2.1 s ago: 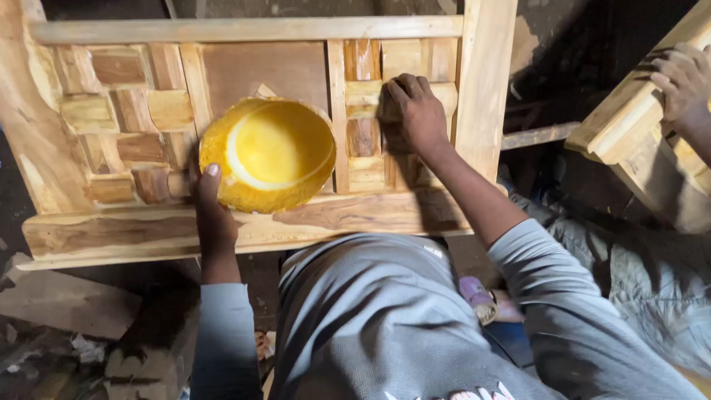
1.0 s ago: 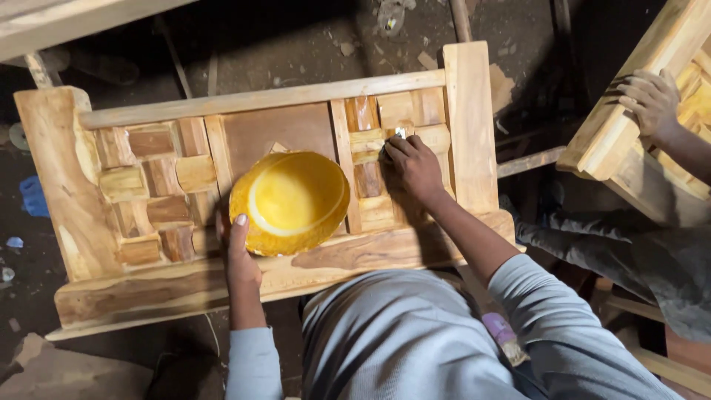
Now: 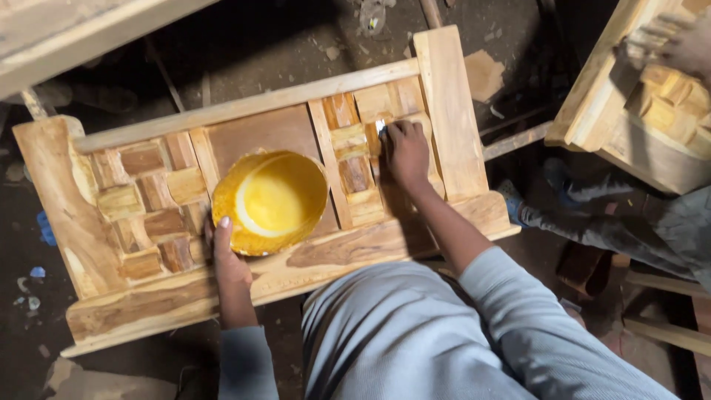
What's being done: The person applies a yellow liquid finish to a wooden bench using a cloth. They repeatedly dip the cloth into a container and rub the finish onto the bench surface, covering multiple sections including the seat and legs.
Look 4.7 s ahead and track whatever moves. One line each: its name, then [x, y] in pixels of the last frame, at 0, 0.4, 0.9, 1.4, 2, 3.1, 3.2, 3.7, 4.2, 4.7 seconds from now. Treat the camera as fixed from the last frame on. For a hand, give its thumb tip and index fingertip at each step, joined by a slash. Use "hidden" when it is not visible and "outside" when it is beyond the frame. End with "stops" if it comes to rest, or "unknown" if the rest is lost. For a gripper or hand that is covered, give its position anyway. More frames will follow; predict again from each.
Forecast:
small dark cloth: [384, 137] [385, 139] [376, 123] [379, 93] [362, 121] [368, 118] [372, 119] [362, 124] [369, 128] [370, 115]
right hand: [388, 137]/[388, 127] [391, 155]/[387, 132] [386, 128]/[375, 110] [379, 92]/[379, 86] [366, 133]/[357, 120] [394, 124]/[371, 124] [399, 121]/[384, 117] [381, 141]/[362, 107] [385, 133]/[365, 121] [371, 120]/[369, 104]

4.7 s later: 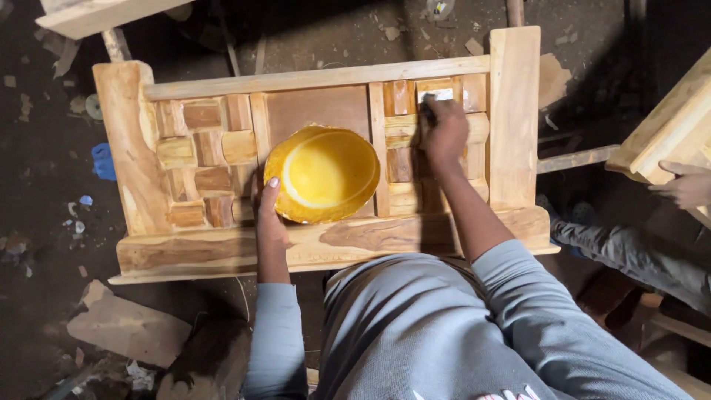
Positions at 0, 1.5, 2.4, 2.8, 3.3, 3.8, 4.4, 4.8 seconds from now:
small dark cloth: [427, 109] [467, 77] [477, 84] [478, 112] [476, 120] [471, 124] [480, 135] [459, 185]
right hand: [427, 114]/[428, 97] [470, 104]/[464, 87] [483, 94]/[483, 78] [479, 120]/[483, 106] [479, 125]/[481, 112] [479, 121]/[472, 113] [480, 141]/[482, 127] [475, 187]/[462, 167]

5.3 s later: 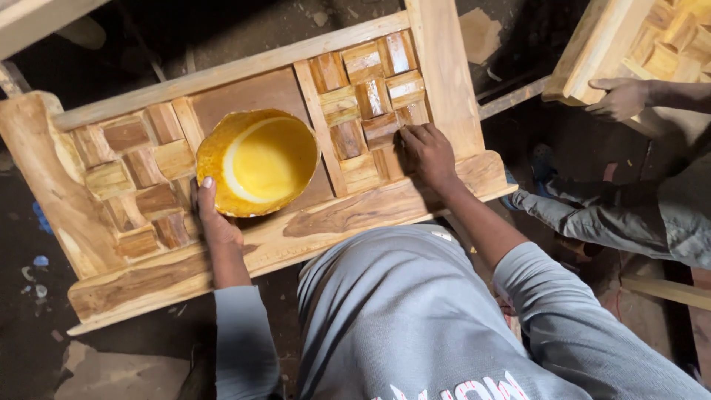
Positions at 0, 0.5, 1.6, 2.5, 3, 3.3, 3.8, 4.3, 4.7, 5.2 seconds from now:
small dark cloth: [402, 140] [401, 146] [425, 134] [425, 152] [426, 157] [408, 170] [417, 166] [433, 163] [432, 161] [422, 158]
right hand: [412, 149]/[404, 133] [408, 162]/[399, 137] [428, 140]/[431, 128] [429, 152]/[421, 142] [430, 157]/[426, 144] [413, 182]/[409, 172] [422, 171]/[418, 160] [435, 172]/[440, 157] [427, 170]/[434, 164] [426, 164]/[430, 151]

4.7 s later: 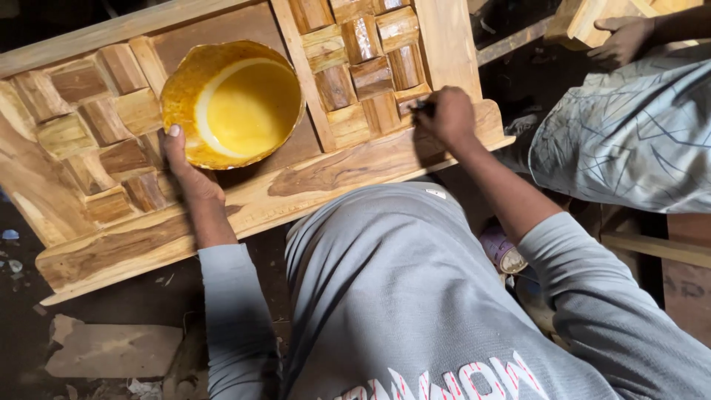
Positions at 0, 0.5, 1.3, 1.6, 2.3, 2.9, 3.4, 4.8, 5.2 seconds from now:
yellow-stained plastic container: [233, 104] [235, 105] [234, 104] [232, 105] [234, 95] [236, 101] [253, 107] [378, 103] [378, 107]
small dark cloth: [424, 109] [414, 103] [412, 109] [415, 113] [370, 94] [457, 113] [449, 123] [350, 91] [353, 94]
left hand: [176, 131]/[174, 109] [177, 130]/[178, 111] [173, 127]/[179, 106] [171, 128]/[178, 109] [173, 126]/[178, 105] [190, 129]/[195, 127] [215, 147]/[212, 128] [348, 129]/[313, 99] [357, 143]/[315, 102]
right hand: [419, 119]/[426, 112] [419, 110]/[423, 94] [416, 119]/[411, 104] [422, 117]/[414, 109] [376, 106]/[370, 89] [462, 114]/[464, 101] [461, 136]/[454, 110] [363, 96]/[367, 93] [361, 97]/[365, 98]

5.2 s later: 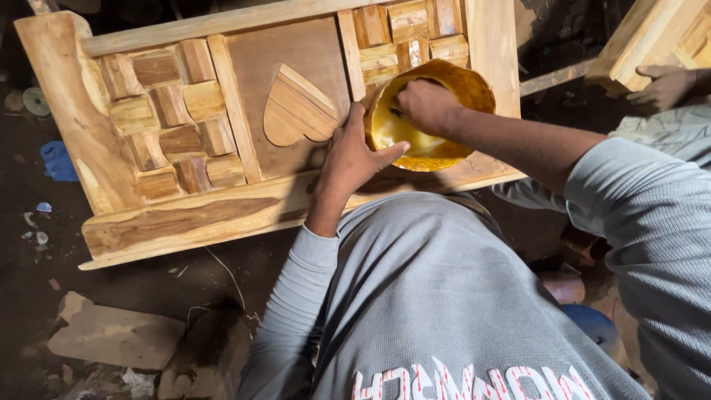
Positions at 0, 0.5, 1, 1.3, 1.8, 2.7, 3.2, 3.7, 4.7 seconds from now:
small dark cloth: [398, 107] [421, 105] [456, 103] [524, 109] hidden hidden hidden [497, 12] [525, 108]
left hand: [404, 147]/[370, 105] [406, 147]/[371, 112] [408, 141]/[374, 115] [404, 139]/[373, 110] [398, 145]/[367, 110] [398, 142]/[366, 109] [400, 145]/[372, 111] [395, 137]/[365, 111] [394, 136]/[363, 109]
right hand: [405, 110]/[408, 112] [429, 118]/[418, 92] [463, 120]/[466, 93] [522, 120]/[526, 101] [495, 53]/[487, 34] unknown

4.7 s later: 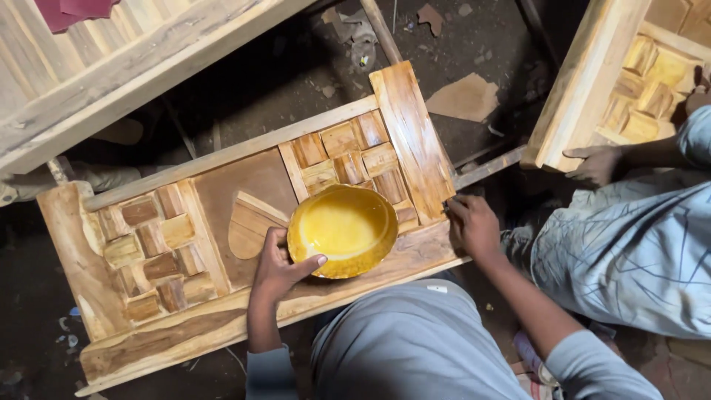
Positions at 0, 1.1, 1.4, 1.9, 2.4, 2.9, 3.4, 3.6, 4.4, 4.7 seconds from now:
small dark cloth: [450, 206] [433, 198] [435, 191] [429, 174] [404, 87] [406, 148] [380, 100] [424, 180] [452, 170] [464, 191]
right hand: [450, 211]/[447, 197] [434, 206]/[427, 188] [436, 197]/[434, 179] [431, 183]/[424, 168] [405, 88]/[404, 89] [407, 153]/[401, 148] [383, 99]/[377, 96] [430, 188]/[419, 175] [455, 172]/[452, 158] [465, 195]/[463, 182]

